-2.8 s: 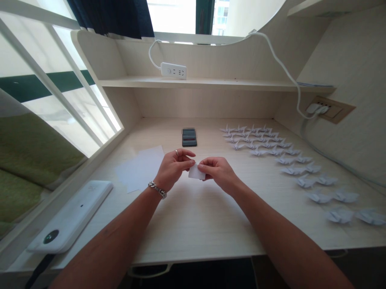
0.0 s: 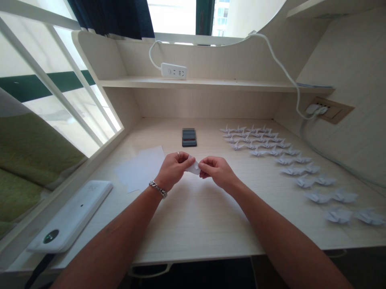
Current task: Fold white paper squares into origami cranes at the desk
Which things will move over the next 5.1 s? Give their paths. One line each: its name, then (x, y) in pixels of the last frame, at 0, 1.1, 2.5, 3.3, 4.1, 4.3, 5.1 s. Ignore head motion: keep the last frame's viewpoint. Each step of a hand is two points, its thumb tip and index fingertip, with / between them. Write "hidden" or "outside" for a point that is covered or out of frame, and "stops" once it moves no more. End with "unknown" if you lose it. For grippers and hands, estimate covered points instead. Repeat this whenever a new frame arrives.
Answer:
partly folded white origami paper: (194, 168) (193, 166) (197, 167) (204, 172) (198, 173) (193, 168) (198, 162)
left hand: (197, 159)/(194, 163) (196, 156)/(192, 160) (197, 159)/(194, 162) (190, 172)/(189, 176) (202, 164)/(199, 168) (196, 158)/(193, 161) (203, 164)/(198, 160)
right hand: (198, 164)/(199, 169) (198, 165)/(202, 169) (200, 162)/(202, 166) (206, 165)/(207, 168) (200, 166)/(201, 170) (201, 168)/(201, 170) (201, 160)/(202, 163)

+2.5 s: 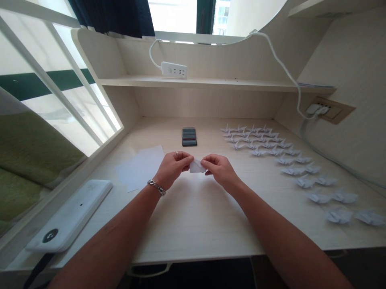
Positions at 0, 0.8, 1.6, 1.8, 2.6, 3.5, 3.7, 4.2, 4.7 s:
partly folded white origami paper: (197, 166) (204, 172) (198, 173) (193, 167) (198, 161) (197, 161) (196, 162) (196, 167) (197, 167)
left hand: (197, 158)/(194, 161) (190, 171)/(189, 176) (202, 164)/(199, 167) (196, 157)/(193, 160) (203, 163)/(198, 160) (204, 165)/(201, 161) (202, 163)/(199, 162) (201, 164)/(198, 163) (202, 164)/(201, 164)

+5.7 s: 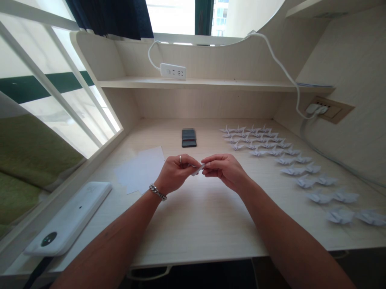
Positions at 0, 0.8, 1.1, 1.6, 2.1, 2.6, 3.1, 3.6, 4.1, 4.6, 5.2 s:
left hand: (202, 167)/(200, 168) (202, 168)/(201, 168) (201, 168)/(200, 165) (199, 161)/(198, 156) (197, 160)/(197, 158) (196, 168)/(196, 162) (194, 159)/(195, 157) (194, 156)/(195, 155) (198, 163)/(194, 156) stops
right hand: (206, 165)/(202, 162) (200, 165)/(200, 167) (201, 166)/(201, 166) (200, 162)/(201, 163) (197, 166)/(198, 167) (197, 168)/(198, 168) (198, 165)/(199, 166) (199, 163)/(200, 165) (203, 157)/(201, 165) (198, 162)/(200, 170) (197, 165)/(200, 172)

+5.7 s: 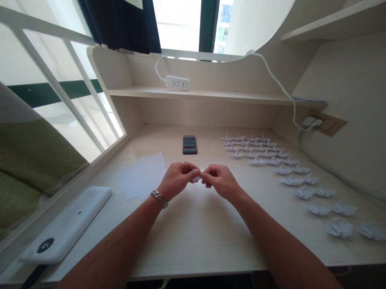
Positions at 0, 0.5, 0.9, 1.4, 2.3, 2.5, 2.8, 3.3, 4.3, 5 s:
partly folded white origami paper: (197, 177) (198, 176) (197, 177) (197, 173) (197, 172) (197, 173) (198, 173) (196, 177) (197, 187) (200, 174)
left hand: (202, 172)/(199, 173) (202, 170)/(200, 175) (199, 171)/(197, 176) (199, 169)/(197, 173) (198, 169)/(196, 172) (198, 169)/(196, 172) (200, 169)/(199, 172) (200, 175)/(199, 177) (199, 182)/(200, 187) (203, 171)/(199, 173)
right hand: (198, 174)/(202, 180) (202, 172)/(203, 178) (201, 174)/(201, 179) (201, 173)/(200, 178) (202, 171)/(203, 176) (201, 172)/(201, 177) (202, 171)/(202, 176) (202, 176)/(202, 181) (203, 181)/(202, 184) (206, 172)/(206, 174)

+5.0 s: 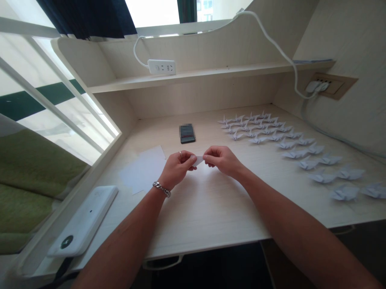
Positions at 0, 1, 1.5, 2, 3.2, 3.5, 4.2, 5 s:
partly folded white origami paper: (198, 161) (198, 161) (192, 155) (192, 152) (192, 155) (192, 156) (195, 158) (193, 154)
left hand: (200, 157)/(197, 160) (195, 160)/(194, 154) (191, 155)/(191, 152) (193, 152)/(190, 150) (192, 151)/(189, 154) (193, 152)/(190, 155) (194, 153)/(192, 156) (196, 155)/(193, 156)
right hand: (204, 158)/(204, 160) (202, 154)/(204, 157) (193, 153)/(191, 147) (194, 156)/(190, 150) (192, 151)/(192, 155) (192, 153)/(192, 156) (195, 153)/(193, 156) (195, 154)/(194, 154)

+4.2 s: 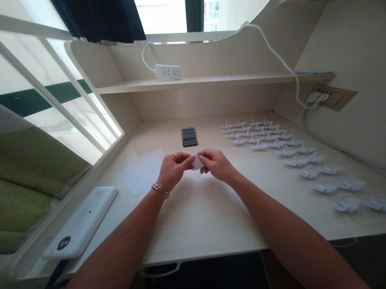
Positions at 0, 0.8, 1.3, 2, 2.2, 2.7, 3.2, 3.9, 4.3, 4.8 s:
left hand: (197, 157)/(194, 159) (199, 159)/(196, 160) (195, 160)/(196, 159) (193, 159)/(198, 154) (193, 159)/(196, 154) (196, 164)/(198, 156) (196, 165)/(197, 159) (202, 167)/(201, 152) (192, 164)/(198, 154) (190, 168)/(198, 169)
right hand: (198, 157)/(195, 160) (198, 158)/(197, 158) (198, 159)/(198, 156) (204, 162)/(197, 153) (203, 164)/(195, 155) (198, 165)/(195, 161) (194, 167)/(195, 162) (195, 159)/(195, 165) (200, 161)/(197, 155) (197, 164)/(193, 166)

